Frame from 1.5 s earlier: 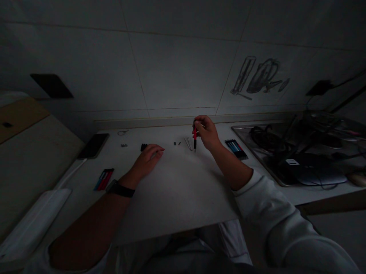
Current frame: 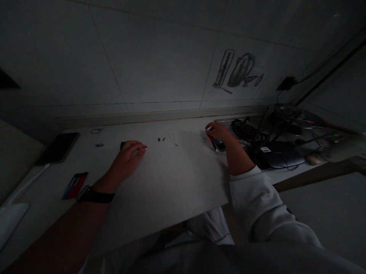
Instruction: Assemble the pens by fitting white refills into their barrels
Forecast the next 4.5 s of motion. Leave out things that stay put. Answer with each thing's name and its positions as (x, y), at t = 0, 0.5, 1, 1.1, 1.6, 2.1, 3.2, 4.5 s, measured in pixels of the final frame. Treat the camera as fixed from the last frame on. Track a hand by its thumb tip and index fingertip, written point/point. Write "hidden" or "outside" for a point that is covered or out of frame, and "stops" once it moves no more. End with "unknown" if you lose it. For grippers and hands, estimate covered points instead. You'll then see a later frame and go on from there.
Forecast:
red and black pen: (205, 137) (212, 143) stops
red pen barrel: (78, 186) (78, 186) (78, 186) (78, 186) (78, 186) (78, 186) hidden (148, 161)
left hand: (144, 150)/(146, 148) (146, 151)/(148, 150) (146, 152)/(148, 150) (146, 152)/(148, 151) (148, 153)/(148, 152) (149, 154)/(150, 154) (101, 149)/(107, 147) (143, 164)/(144, 164)

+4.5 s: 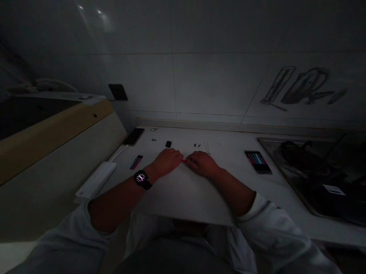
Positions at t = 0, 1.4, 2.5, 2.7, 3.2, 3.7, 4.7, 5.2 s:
red pen barrel: (184, 160) (185, 148) (187, 149) (187, 150) (185, 148) (186, 151) (189, 151) (196, 150)
left hand: (179, 161)/(180, 161) (187, 145)/(185, 149) (189, 151)/(187, 152) (189, 151)/(187, 152) (189, 152)/(190, 150) (191, 155)/(190, 154) (192, 157)/(192, 155) (189, 152)/(189, 148)
right hand: (189, 163)/(187, 159) (191, 158)/(191, 158) (225, 145)/(224, 143) (227, 142)/(227, 142) (200, 147)/(200, 144) (197, 149)/(195, 149) (193, 154)/(192, 153) (201, 147)/(202, 146)

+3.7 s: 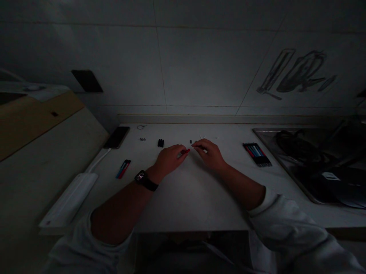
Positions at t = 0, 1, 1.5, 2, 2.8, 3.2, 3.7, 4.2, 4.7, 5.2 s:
red pen barrel: (184, 152) (188, 153) (198, 152) (204, 171) stops
black pen grip section: (163, 143) (163, 143) (163, 143) (163, 143) (163, 143) (163, 143) (163, 143) (163, 143) (168, 144) (183, 139)
silver pen tip: (145, 139) (145, 139) (145, 139) (145, 139) hidden hidden (161, 138) (151, 137) (151, 136) (157, 137)
left hand: (187, 154)/(187, 153) (189, 156)/(189, 154) (185, 151)/(185, 146) (184, 153)/(185, 148) (151, 138)/(152, 131) (143, 140)/(145, 137) (164, 137)/(164, 137) (155, 133)/(155, 133) (155, 133)/(155, 133) (163, 136)/(162, 136)
right hand: (195, 148)/(192, 147) (191, 153)/(189, 152) (199, 145)/(199, 143) (200, 162)/(198, 163) (202, 153)/(201, 154) (198, 153)/(197, 154) (195, 153)/(192, 152) (178, 150)/(171, 145) (171, 144)/(166, 142) (182, 142)/(181, 139)

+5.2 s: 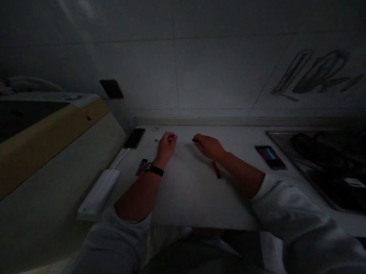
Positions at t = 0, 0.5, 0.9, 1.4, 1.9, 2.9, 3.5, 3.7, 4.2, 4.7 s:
black pen grip section: (196, 141) (204, 149) stops
silver pen tip: (172, 139) (196, 149) stops
left hand: (176, 137)/(175, 137) (195, 150)/(194, 150) (196, 152)/(195, 151) stops
right hand: (195, 143)/(193, 140) (206, 151)/(203, 146) (204, 153)/(203, 151) (204, 154)/(201, 152) (204, 153)/(203, 152) (205, 153)/(204, 151) (204, 154)/(203, 152) (204, 154)/(203, 152) (203, 155)/(203, 153) (205, 152)/(203, 153)

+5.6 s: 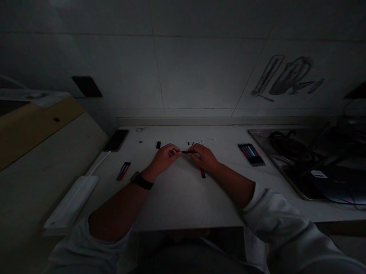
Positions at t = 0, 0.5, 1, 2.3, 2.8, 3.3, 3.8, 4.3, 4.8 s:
black pen grip section: (186, 152) (187, 151) (186, 151) (180, 148) stops
right hand: (188, 155)/(188, 154) (190, 153)/(188, 152) (189, 153)/(188, 152) (197, 144)/(193, 141) (192, 145)/(189, 144) (187, 146)/(188, 145) (200, 133)/(199, 133) (207, 145)/(205, 144) (207, 147)/(205, 147)

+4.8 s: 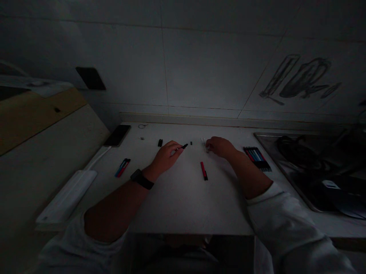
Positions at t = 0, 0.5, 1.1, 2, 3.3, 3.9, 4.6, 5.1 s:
red pen barrel: (204, 170) (204, 170) (204, 170) (204, 170) (198, 162) (199, 137) (201, 139) (196, 144)
white pen refill: (207, 146) (208, 149) (196, 148) (194, 142) (187, 138) (186, 137) (188, 141) (188, 146)
right hand: (210, 148)/(208, 147) (213, 154)/(211, 155) (198, 148)/(195, 149) (200, 143)/(197, 139) (195, 157)/(197, 160) (199, 134)/(200, 135) (197, 140)/(196, 140) (195, 145)/(192, 144)

